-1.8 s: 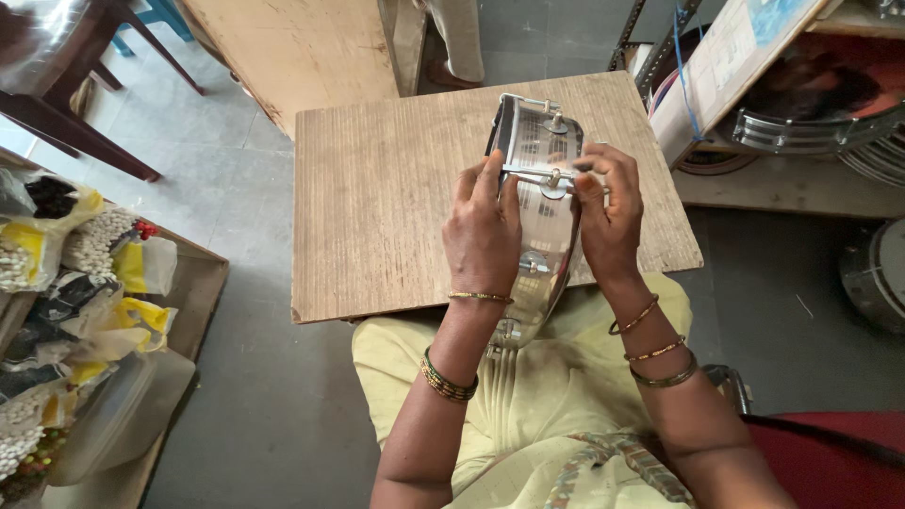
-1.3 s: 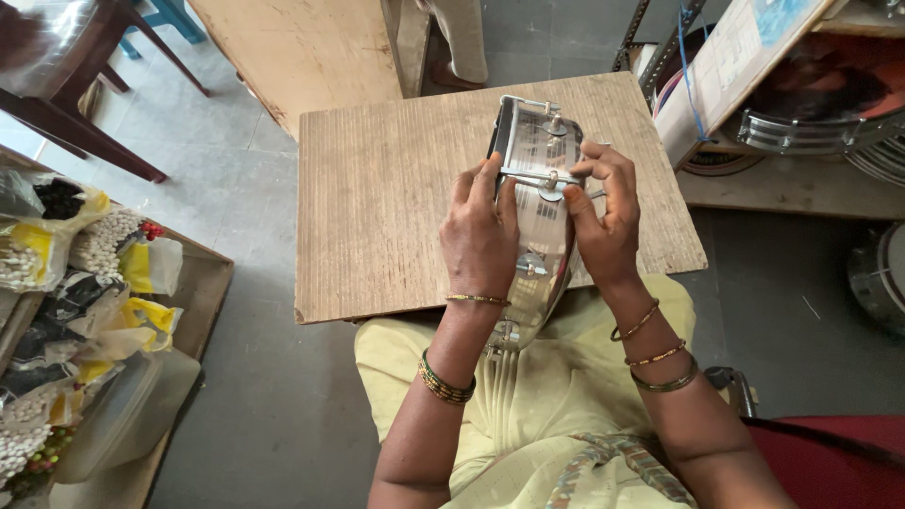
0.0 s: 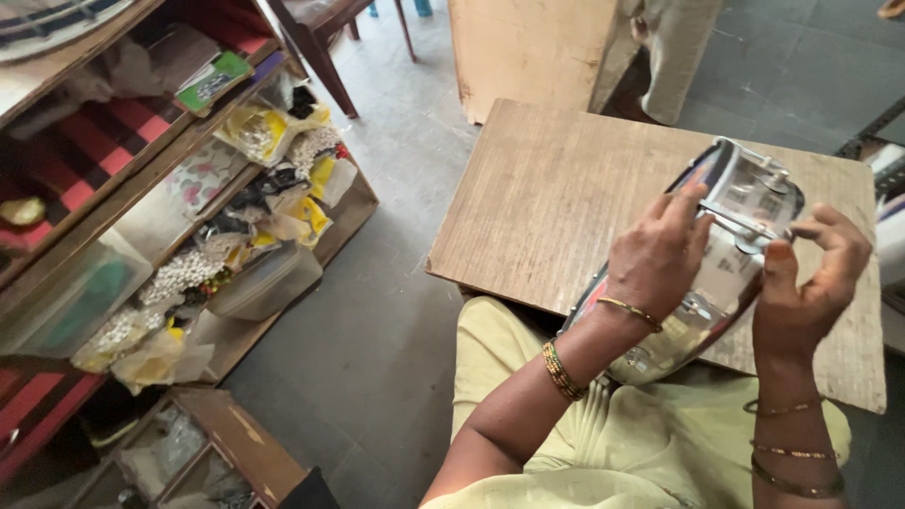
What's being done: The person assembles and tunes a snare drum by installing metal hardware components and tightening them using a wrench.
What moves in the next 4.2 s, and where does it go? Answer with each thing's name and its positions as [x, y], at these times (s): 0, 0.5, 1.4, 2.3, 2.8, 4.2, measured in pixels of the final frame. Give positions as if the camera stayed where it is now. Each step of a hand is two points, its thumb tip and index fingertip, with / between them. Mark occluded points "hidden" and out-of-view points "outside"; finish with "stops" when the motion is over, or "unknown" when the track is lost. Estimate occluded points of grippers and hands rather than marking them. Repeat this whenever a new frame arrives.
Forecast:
chrome snare drum: [707, 266] [702, 264] [702, 265] [720, 266] [722, 266] [724, 275]

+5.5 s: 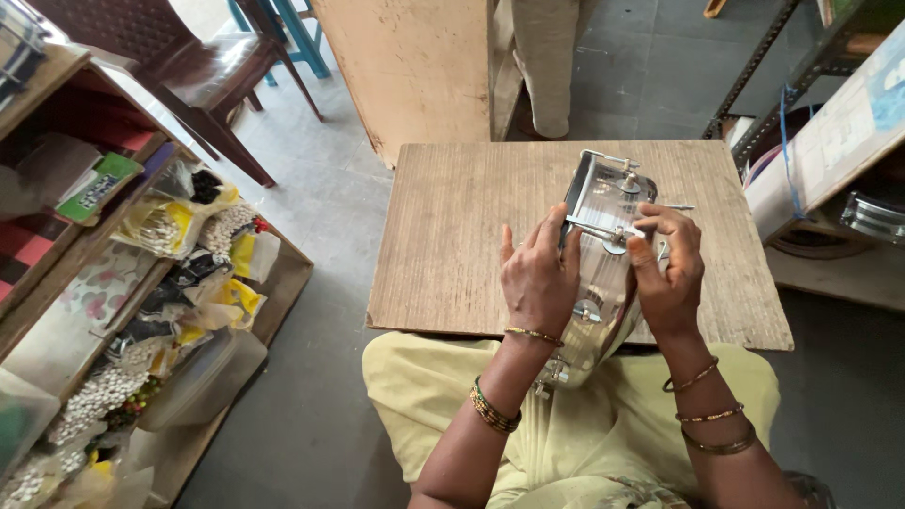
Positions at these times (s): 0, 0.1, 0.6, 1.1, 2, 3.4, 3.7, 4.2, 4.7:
chrome snare drum: [598, 266] [598, 267] [598, 256] [601, 253] [611, 260] [601, 256] [602, 256] [607, 275] [579, 276]
metal hooked tension rod with nut: [598, 229] [595, 229] [592, 231] [593, 230] [604, 235] [607, 239] [609, 240] [604, 263] [589, 294]
left hand: [576, 232]/[565, 205] [574, 234]/[562, 206] [570, 238]/[555, 208] [575, 243]/[560, 209] [586, 248]/[567, 208] [600, 257]/[558, 221] [599, 257]/[561, 219] [593, 250]/[547, 210] [547, 226]/[512, 199]
right hand: [630, 234]/[638, 230] [629, 233]/[635, 231] [623, 238]/[629, 231] [622, 232]/[627, 230] [629, 245]/[640, 240] [649, 248]/[647, 248] [653, 248]/[651, 254] [638, 268]/[636, 267] [613, 294]/[609, 276]

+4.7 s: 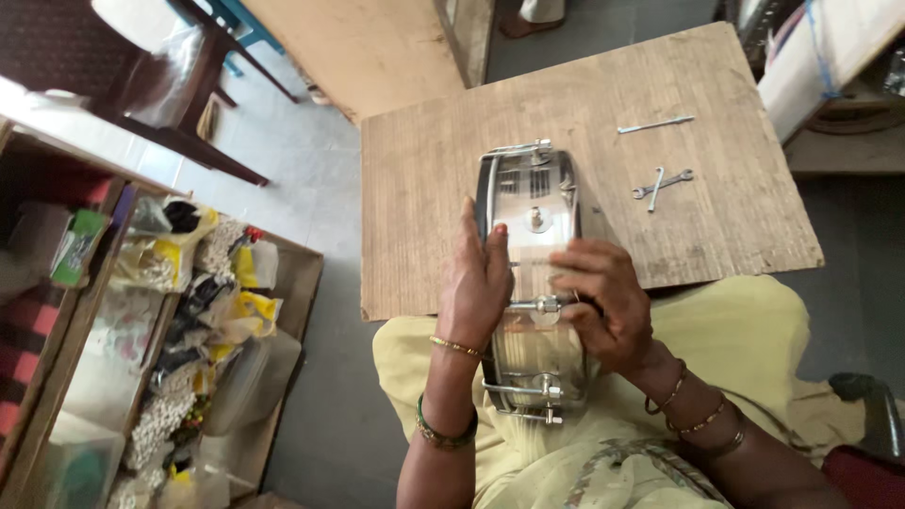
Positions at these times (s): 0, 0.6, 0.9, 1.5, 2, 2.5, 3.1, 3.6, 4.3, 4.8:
chrome snare drum: [532, 280] [534, 305] [503, 310] [504, 312] [517, 287] [532, 266] [535, 275] [528, 276] [523, 279] [516, 287]
metal hooked tension rod with nut: [534, 304] [501, 314] [459, 333] [461, 352] [499, 364] [517, 349] [517, 347] [516, 340] stops
metal hooked tension rod with nut: [656, 189] [656, 189] [656, 189] [656, 189] [656, 189] [656, 189] [709, 220] [693, 259] [550, 247] [456, 277]
left hand: [501, 226]/[468, 197] [484, 236]/[468, 216] [434, 261]/[424, 241] [426, 287]/[412, 267] [457, 289]/[434, 257] [479, 278]/[453, 245] [476, 276]/[452, 246] [477, 273]/[452, 241] [485, 264]/[457, 229] [486, 267]/[457, 231]
right hand: [558, 304]/[557, 283] [625, 292]/[604, 294] [594, 293]/[589, 301] [600, 278]/[566, 289] [600, 260]/[567, 262] [608, 282]/[598, 286] [659, 256]/[678, 258] [693, 243]/[701, 241] [599, 193]/[599, 181] [492, 233]/[499, 215]

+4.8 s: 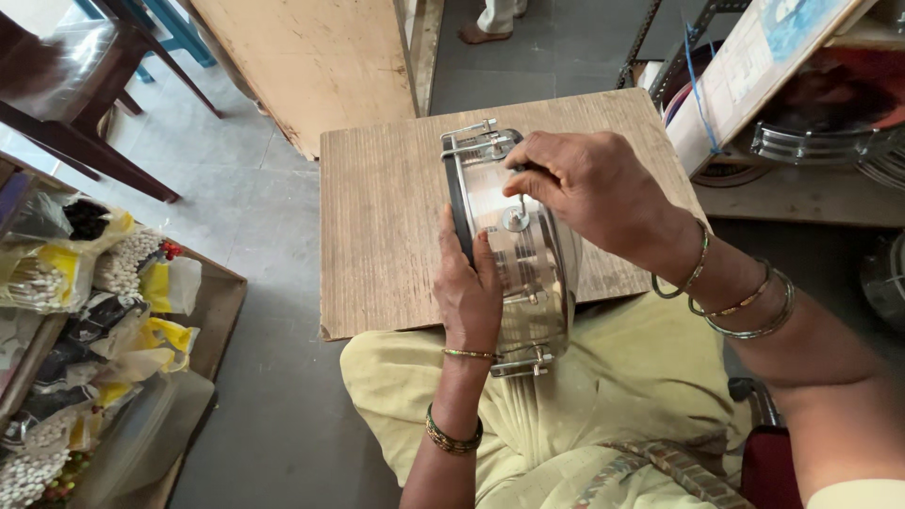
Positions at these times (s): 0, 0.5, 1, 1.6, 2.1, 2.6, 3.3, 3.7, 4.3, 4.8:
chrome snare drum: [512, 252] [512, 250] [510, 247] [517, 251] [514, 260] [514, 260] [527, 245] [539, 240] stops
metal hooked tension rod with nut: [520, 298] [524, 300] [523, 298] [526, 299] [520, 302] [519, 299] [540, 292] [555, 292] stops
metal hooked tension rod with nut: [522, 202] [524, 198] [503, 219] [493, 234] [491, 239] [493, 232] [517, 211] [543, 204] [555, 193] [544, 199]
left hand: [480, 235]/[444, 202] [480, 237]/[446, 204] [480, 239]/[447, 208] [463, 235]/[461, 222] [457, 227]/[454, 215] [458, 222]/[454, 232] [502, 259]/[453, 219] [514, 256]/[470, 209] [521, 252]/[483, 210] [514, 255]/[471, 206]
right hand: [507, 184]/[513, 165] [532, 157]/[529, 151] [530, 228]/[538, 209] [525, 226]/[538, 213] [527, 219]/[534, 210] [523, 223]/[526, 205] [544, 216]/[544, 199] [563, 205]/[568, 193] [571, 199]/[572, 192] [562, 212]/[567, 200]

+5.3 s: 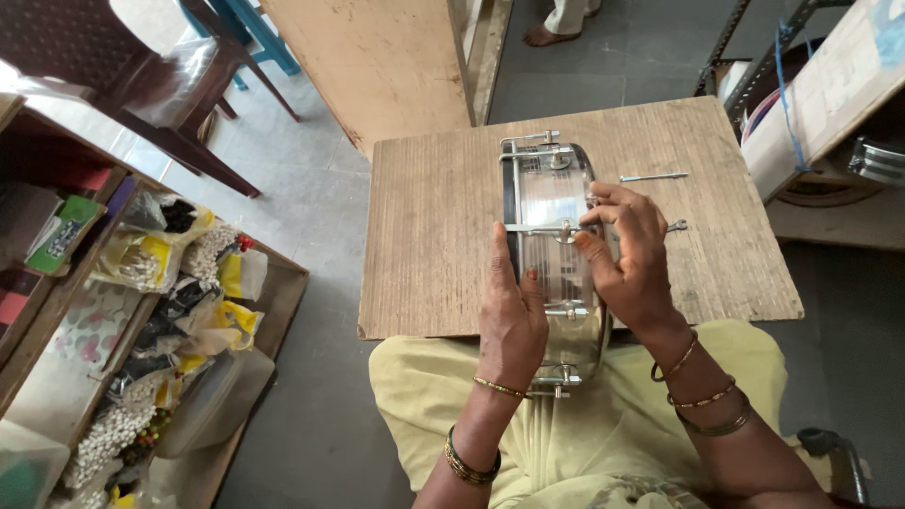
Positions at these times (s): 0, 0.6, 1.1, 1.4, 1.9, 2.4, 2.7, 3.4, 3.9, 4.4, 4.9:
left hand: [530, 272]/[493, 224] [533, 280]/[495, 232] [532, 278]/[494, 233] [532, 278]/[493, 232] [532, 278]/[496, 231] [543, 285]/[500, 234] [535, 280]/[486, 228] [531, 278]/[484, 231] [534, 282]/[490, 232] stops
right hand: [574, 233]/[588, 221] [578, 240]/[589, 226] [578, 234]/[587, 222] [578, 237]/[589, 223] [582, 229]/[587, 220] [589, 241]/[598, 227] [588, 223]/[593, 221] [575, 227]/[589, 225] [575, 231]/[589, 227] [595, 232]/[597, 229] [585, 232]/[588, 230]

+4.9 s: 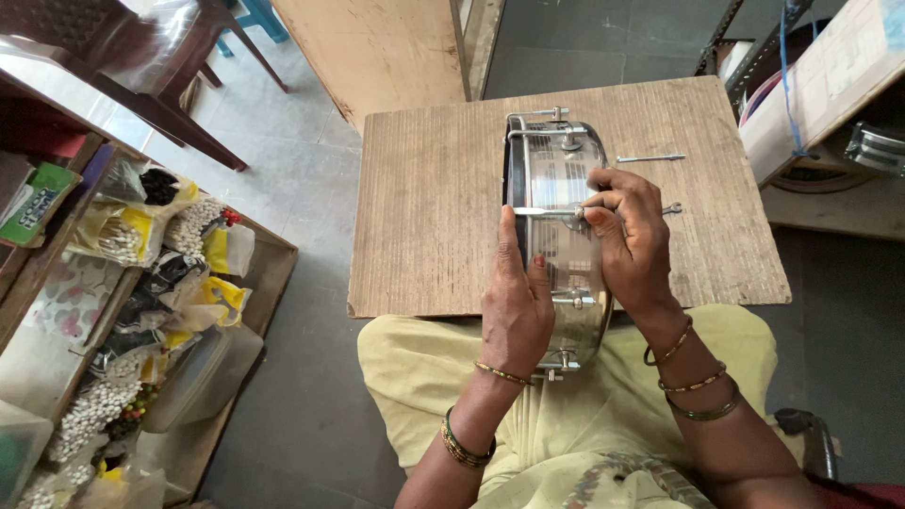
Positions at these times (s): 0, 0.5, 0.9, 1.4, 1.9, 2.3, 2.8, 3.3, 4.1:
chrome snare drum: [560, 243] [563, 245] [561, 244] [558, 242] [556, 243] [555, 245] [557, 244] [562, 244] [583, 215]
metal hooked tension rod with nut: [571, 298] [574, 303] [572, 300] [571, 300] [570, 301] [568, 301] [565, 296] [570, 291] [585, 263]
metal hooked tension rod with nut: [549, 212] [552, 217] [548, 214] [547, 214] [545, 215] [543, 213] [538, 212] [547, 204] [579, 173]
left hand: [538, 258]/[499, 206] [539, 259]/[501, 206] [536, 262]/[498, 209] [536, 260]/[498, 209] [536, 262]/[498, 211] [531, 259]/[493, 208] [528, 256]/[491, 208] [535, 249]/[496, 199] [560, 201]/[527, 145]
right hand: [587, 207]/[591, 205] [584, 221]/[597, 202] [588, 225]/[594, 206] [584, 216]/[589, 208] [581, 212]/[586, 210] [580, 211]/[585, 206] [571, 213]/[577, 203] [578, 200]/[584, 193] [601, 271]/[607, 263]

